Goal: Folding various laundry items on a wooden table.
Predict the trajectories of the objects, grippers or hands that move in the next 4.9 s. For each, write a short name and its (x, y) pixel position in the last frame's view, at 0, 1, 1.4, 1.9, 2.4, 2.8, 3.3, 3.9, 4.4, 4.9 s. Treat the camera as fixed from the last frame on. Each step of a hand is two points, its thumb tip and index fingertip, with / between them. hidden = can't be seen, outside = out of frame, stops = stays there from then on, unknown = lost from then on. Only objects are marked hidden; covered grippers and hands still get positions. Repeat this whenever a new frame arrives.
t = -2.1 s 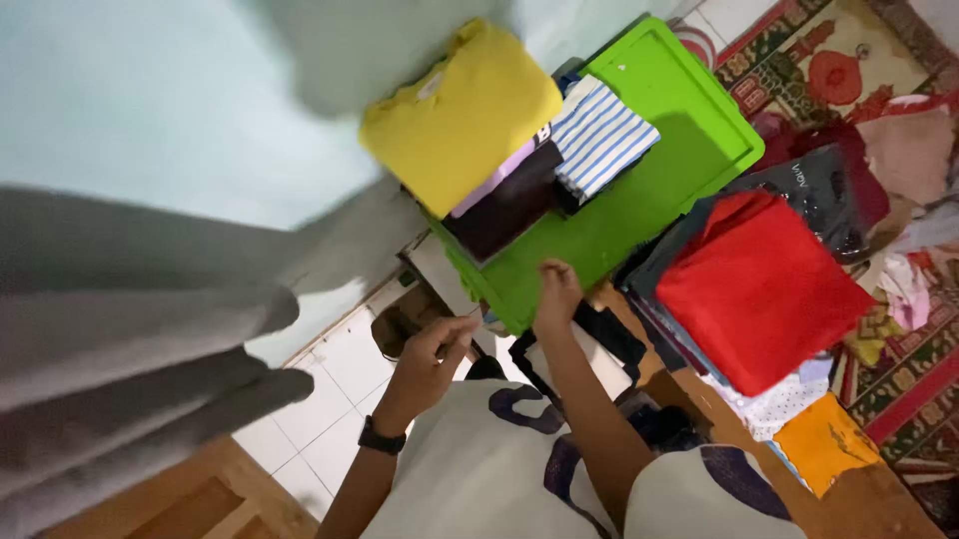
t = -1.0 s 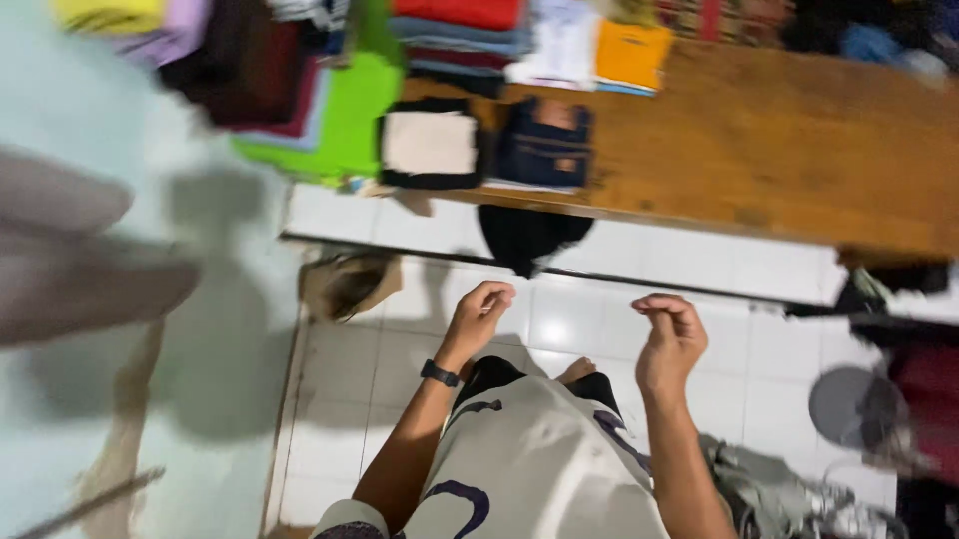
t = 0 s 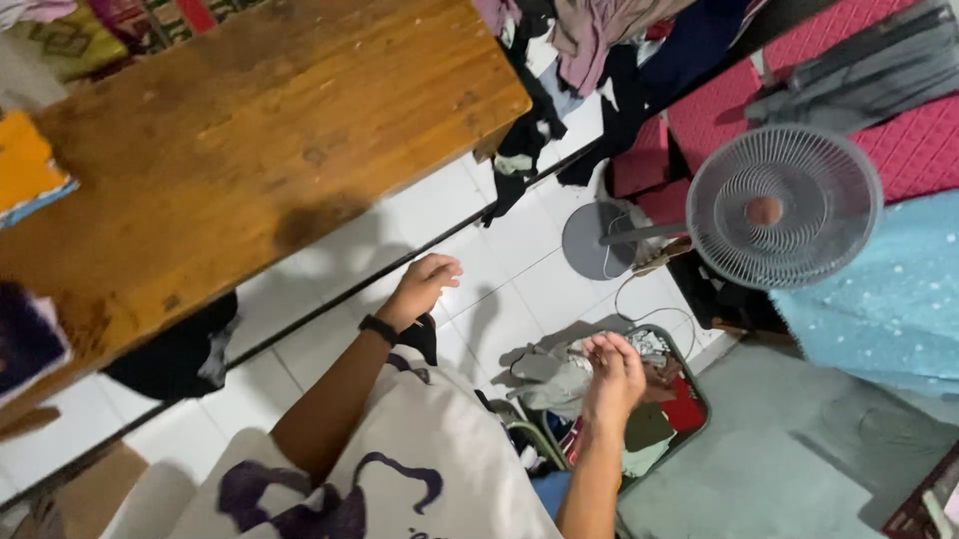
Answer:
pink shorts: (496, 13) (496, 13) (496, 13) (497, 16) outside (508, 26) (391, 60) (431, 43) outside outside
left hand: (452, 267)/(458, 266) (496, 69)/(457, 33) (500, 75)/(455, 30) (498, 86)/(450, 50) (464, 32)/(452, 7) (428, 9)/(404, 15) (479, 96)/(435, 74) (539, 45)/(544, 26) outside outside
right hand: (612, 346)/(611, 336) (547, 90)/(543, 87) (519, 37)/(522, 24) (497, 30)/(504, 34) (550, 2)/outside (560, 46)/outside (488, 69)/(470, 54) (465, 22)/(446, 26) outside outside

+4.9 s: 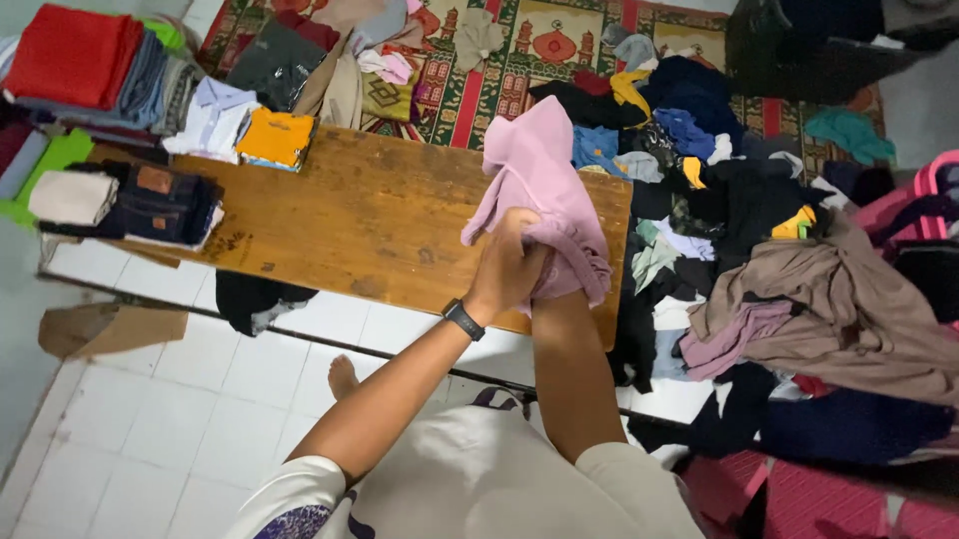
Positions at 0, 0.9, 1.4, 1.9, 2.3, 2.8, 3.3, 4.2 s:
pink shorts: (545, 198) (389, 219) (453, 231) (438, 238) (437, 261) (417, 160) (404, 198) (403, 193)
left hand: (543, 245)/(534, 219) (308, 113)/(293, 116) (311, 131)/(297, 123) (388, 167)/(405, 172) (451, 371)/(470, 364) (377, 196)/(371, 177) (246, 119)/(268, 121) (370, 219)/(364, 178)
right hand: (585, 236)/(573, 224) (481, 189)/(478, 179) (666, 289)/(664, 280) (468, 243)/(460, 226) (410, 202)/(407, 177) (346, 196)/(341, 142) (528, 211)/(535, 181) (457, 162)/(448, 140)

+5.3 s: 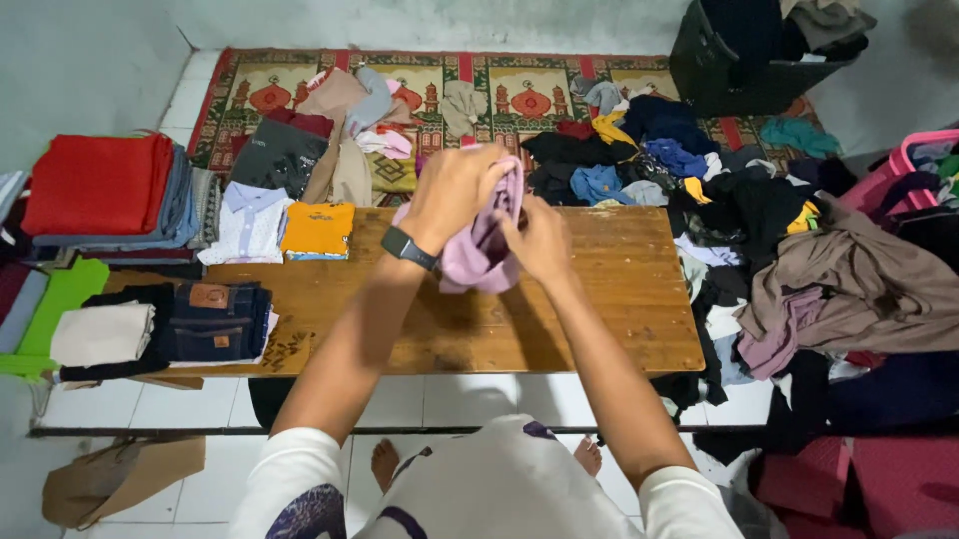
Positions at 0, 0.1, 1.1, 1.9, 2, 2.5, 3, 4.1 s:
pink shorts: (482, 240) (485, 217) (501, 210) (510, 189) (499, 196) (504, 203) (497, 190) (521, 236)
left hand: (501, 159)/(503, 148) (464, 158)/(484, 120) (412, 151)/(405, 158) (328, 104)/(334, 111) (321, 112)/(331, 103) (361, 101)/(370, 97) (343, 89)/(362, 86) (410, 117)/(400, 98)
right hand: (497, 220)/(516, 203) (546, 190)/(546, 184) (625, 151)/(629, 129) (707, 110)/(710, 102) (692, 119)/(685, 118) (678, 107)/(688, 100) (678, 110)/(673, 96) (694, 44)/(725, 35)

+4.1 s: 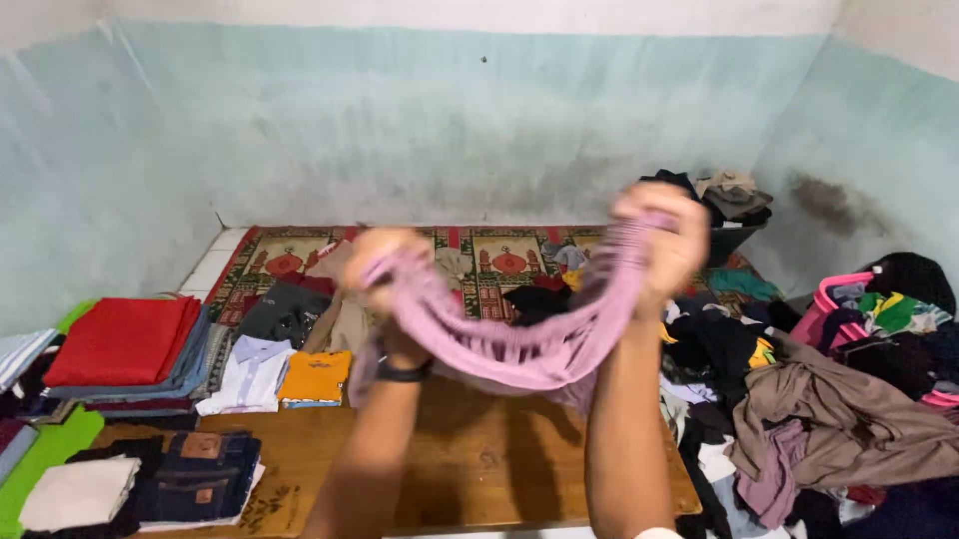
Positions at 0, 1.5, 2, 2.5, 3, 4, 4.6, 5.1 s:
pink shorts: (517, 347) (435, 312) (491, 313) (520, 318) (390, 375) (457, 426) (491, 454) (483, 462)
left hand: (429, 259)/(422, 246) (414, 215)/(413, 212) (450, 248)/(443, 243) (454, 257)/(463, 249) (359, 284)/(363, 276) (523, 421)/(532, 388) (421, 522)/(408, 500) (390, 442)/(391, 417)
right hand: (629, 208)/(646, 202) (488, 286)/(496, 287) (551, 263)/(556, 257) (566, 284)/(583, 277) (392, 358)/(416, 340) (590, 450)/(586, 434) (583, 483)/(586, 465) (578, 442)/(574, 429)

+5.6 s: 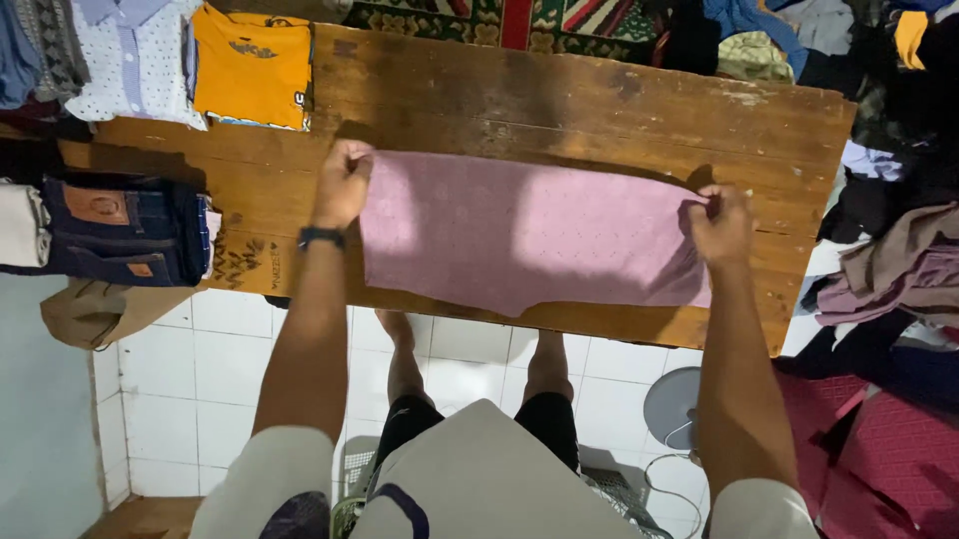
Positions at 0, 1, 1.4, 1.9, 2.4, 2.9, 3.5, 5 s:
pink shorts: (524, 235) (518, 226) (513, 224) (527, 245) (524, 241) (546, 205) (547, 221) (522, 210)
left hand: (372, 162)/(371, 160) (367, 256)/(353, 251) (442, 225)/(429, 186) (386, 183)/(375, 138) (365, 183)/(351, 159) (323, 217)/(330, 205) (407, 254)/(391, 239) (500, 149)/(499, 132)
right hand: (697, 207)/(704, 195) (581, 254)/(604, 223) (577, 258)/(604, 226) (644, 214)/(672, 173) (672, 232)/(684, 208) (751, 251)/(759, 253) (634, 284)/(675, 253) (585, 239)/(598, 206)

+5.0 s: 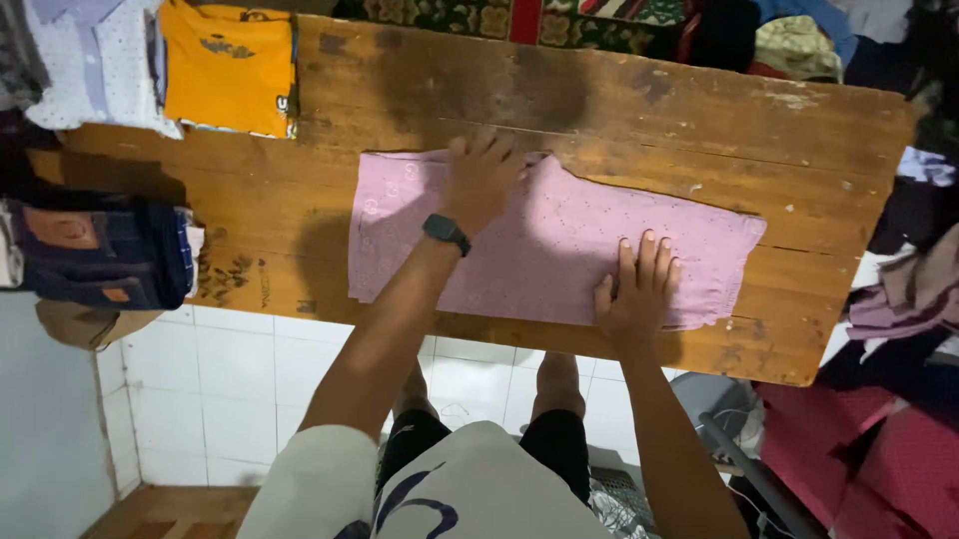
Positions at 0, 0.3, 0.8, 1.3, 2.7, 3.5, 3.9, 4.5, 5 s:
pink shorts: (542, 244) (552, 238) (549, 239) (564, 246) (574, 275) (623, 271) (647, 285) (648, 295) (636, 278)
left hand: (521, 178)/(521, 159) (486, 181)/(472, 136) (386, 265)/(334, 243) (393, 275)/(363, 272) (415, 295)/(415, 255) (573, 343)/(575, 302) (565, 311)/(573, 281) (628, 291)/(633, 232) (531, 282)/(510, 264)
right hand: (610, 279)/(627, 244) (611, 279)/(630, 245) (609, 274)/(629, 236) (519, 208)/(517, 177) (530, 269)/(545, 230) (585, 294)/(596, 260) (608, 288)/(629, 261) (732, 338)/(795, 332) (578, 291)/(624, 258)

